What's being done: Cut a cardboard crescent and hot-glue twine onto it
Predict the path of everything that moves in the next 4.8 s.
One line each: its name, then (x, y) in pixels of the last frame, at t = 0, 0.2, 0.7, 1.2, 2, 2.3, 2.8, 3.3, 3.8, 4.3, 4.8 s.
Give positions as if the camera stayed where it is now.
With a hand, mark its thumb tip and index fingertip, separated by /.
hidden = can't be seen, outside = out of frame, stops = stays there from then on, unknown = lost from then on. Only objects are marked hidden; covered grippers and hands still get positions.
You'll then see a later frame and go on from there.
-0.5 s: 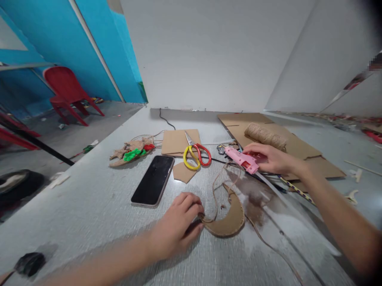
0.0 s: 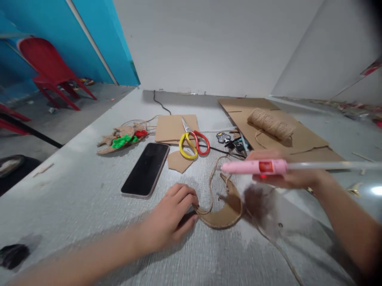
pink hot glue gun: (255, 168) (245, 213) (239, 223) (231, 238) (230, 233) (230, 232) (231, 232) (235, 233) (238, 234) (244, 235) (249, 234)
cardboard crescent: (229, 213) (229, 198) (227, 200) (225, 207) (226, 204) (226, 204) (226, 204) (226, 207) stops
right hand: (249, 174)/(254, 175) (240, 233)/(248, 217) (232, 227)/(244, 222) (234, 217)/(239, 227) (231, 212)/(244, 223) (231, 212)/(245, 223) (232, 212)/(246, 224) (233, 215)/(250, 226) (234, 217)/(251, 226) (238, 224)/(255, 228) (244, 235)/(258, 228)

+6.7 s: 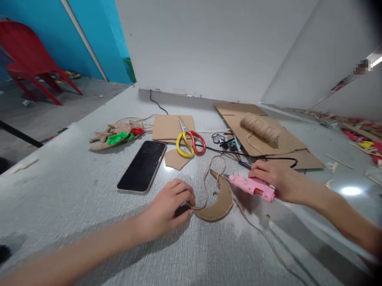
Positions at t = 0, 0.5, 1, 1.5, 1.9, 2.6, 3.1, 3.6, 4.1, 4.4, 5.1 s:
cardboard crescent: (220, 207) (217, 207) (206, 215) (201, 214) (200, 213) (201, 212) (200, 213) (201, 212) (205, 212) stops
strand of jute twine: (205, 178) (205, 178) (209, 166) (213, 167) (211, 168) (213, 167) (209, 167) (209, 169) (216, 178) (218, 173) (221, 173)
left hand: (190, 209)/(193, 208) (190, 211)/(192, 210) (190, 210)/(193, 209) (190, 211)/(192, 208) (188, 212)/(193, 214) (189, 210)/(193, 210) (190, 210)/(193, 216) (189, 211)/(197, 215) (190, 209)/(195, 212) (187, 210)/(194, 216) (188, 212)/(199, 217)

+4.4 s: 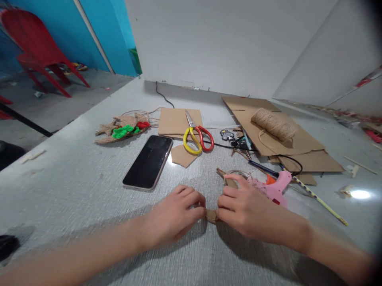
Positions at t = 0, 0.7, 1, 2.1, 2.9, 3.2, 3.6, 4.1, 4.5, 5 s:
pink hot glue gun: (272, 188) (272, 188) (272, 188) (272, 188) (272, 188) (272, 188) (272, 188) (272, 188) (265, 194) (265, 193)
cardboard crescent: (213, 215) (214, 216) (212, 218) (213, 217) (214, 217) (214, 216) (224, 215) (224, 212) (220, 205) (216, 210)
strand of jute twine: (228, 174) (232, 174) (232, 175) (231, 175) (230, 176) (230, 176) (228, 182) (213, 198) (218, 176) (215, 181)
left hand: (195, 212)/(202, 218) (196, 213)/(207, 219) (197, 217)/(205, 220) (196, 218)/(204, 223) (192, 219)/(210, 223) (194, 221)/(212, 223) (192, 220)/(212, 224) (194, 221)/(221, 216) (193, 222)/(215, 215) (179, 217)/(202, 219)
right hand: (225, 208)/(227, 218) (222, 213)/(225, 219) (220, 214)/(222, 221) (222, 216)/(223, 223) (227, 215)/(224, 224) (227, 214)/(222, 223) (234, 200)/(233, 208) (216, 196)/(213, 198) (260, 185)/(247, 188) (282, 185)/(259, 182)

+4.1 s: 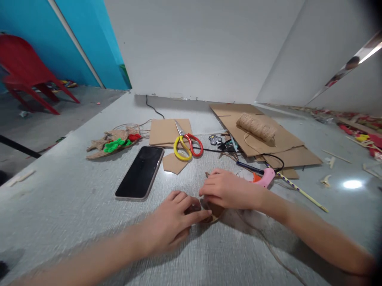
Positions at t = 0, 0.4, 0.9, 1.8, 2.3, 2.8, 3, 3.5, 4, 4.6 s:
pink hot glue gun: (263, 181) (249, 191) (252, 190) (225, 214) (218, 213) (220, 212) (221, 212) (230, 209) (241, 204) (250, 193)
cardboard crescent: (214, 212) (210, 206) (206, 211) (205, 208) (203, 207) (204, 208) (204, 208) (204, 210) stops
strand of jute twine: (204, 200) (207, 179) (205, 184) (206, 180) stops
left hand: (186, 224)/(211, 216) (185, 225)/(206, 216) (172, 221)/(194, 221) (183, 226)/(192, 223) (186, 226)/(195, 220) stops
right hand: (207, 198)/(204, 200) (244, 183)/(234, 187) (266, 181)/(247, 181) (226, 241)/(233, 218) (216, 236)/(233, 217) (218, 236)/(238, 216) (219, 234)/(237, 216) (225, 229)/(244, 214) (235, 221)/(251, 211) (245, 208)/(261, 202)

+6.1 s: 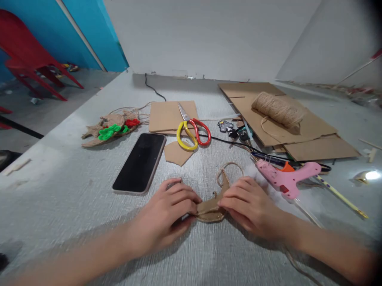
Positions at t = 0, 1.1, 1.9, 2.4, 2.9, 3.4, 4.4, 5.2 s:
left hand: (192, 216)/(197, 218) (190, 218)/(200, 217) (193, 220)/(201, 222) (191, 223)/(202, 221) (189, 221)/(187, 228) (194, 219)/(181, 234) (202, 219)/(209, 222) (199, 219)/(209, 223)
right hand: (227, 206)/(220, 208) (225, 214)/(217, 216) (224, 215)/(219, 219) (224, 216)/(218, 218) (225, 216)/(217, 218) (229, 213)/(218, 216) (228, 219)/(216, 220) (227, 220)/(216, 221)

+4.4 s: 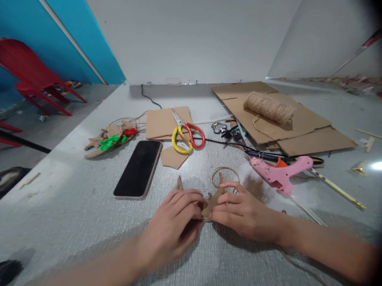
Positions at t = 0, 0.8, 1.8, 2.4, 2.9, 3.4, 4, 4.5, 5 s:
strand of jute twine: (214, 176) (214, 176) (214, 178) (210, 184) (210, 184) (209, 185) (209, 185) (211, 191) (205, 190)
left hand: (197, 217)/(204, 220) (195, 219)/(204, 221) (192, 223)/(201, 224) (191, 230)/(201, 229) (193, 222)/(200, 228) (195, 222)/(202, 222) (196, 216)/(201, 225) (195, 220)/(198, 227) (194, 224)/(199, 229)
right hand: (220, 216)/(211, 218) (220, 217)/(210, 219) (224, 214)/(210, 218) (222, 218)/(211, 220) (222, 217)/(212, 220) (221, 215)/(210, 218) (222, 218)/(211, 220) (226, 220)/(211, 218) (207, 180)/(204, 183)

